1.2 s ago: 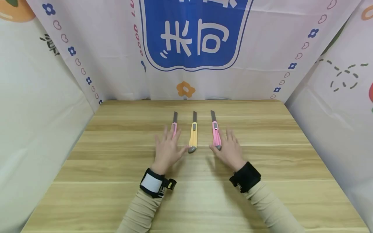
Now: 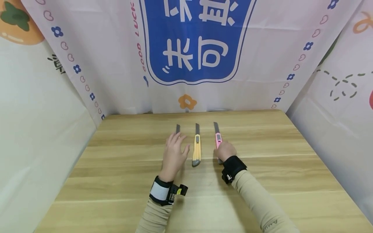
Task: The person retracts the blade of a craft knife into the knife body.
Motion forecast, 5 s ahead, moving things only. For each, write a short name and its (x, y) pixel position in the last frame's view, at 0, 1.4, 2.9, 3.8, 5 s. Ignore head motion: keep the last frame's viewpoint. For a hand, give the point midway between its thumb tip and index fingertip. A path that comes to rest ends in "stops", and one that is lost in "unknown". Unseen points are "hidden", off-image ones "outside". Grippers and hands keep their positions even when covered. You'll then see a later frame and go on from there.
pink craft knife: (219, 141) (207, 132) (206, 135) (213, 139) (212, 141)
left hand: (183, 140) (197, 147) (203, 160) (204, 167) (203, 167)
right hand: (213, 152) (201, 142) (201, 135) (205, 131) (205, 132)

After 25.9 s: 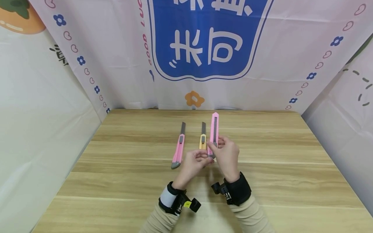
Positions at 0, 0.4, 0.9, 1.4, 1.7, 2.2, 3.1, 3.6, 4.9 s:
pink craft knife: (214, 136) (216, 140) (225, 148) (228, 152) stops
left hand: (206, 156) (208, 161) (205, 159) (203, 159) (204, 159) (203, 158) (198, 154) (197, 158) (199, 161)
right hand: (207, 139) (209, 142) (218, 152) (222, 156) (221, 156) (220, 156) (224, 152) (224, 149) (220, 149)

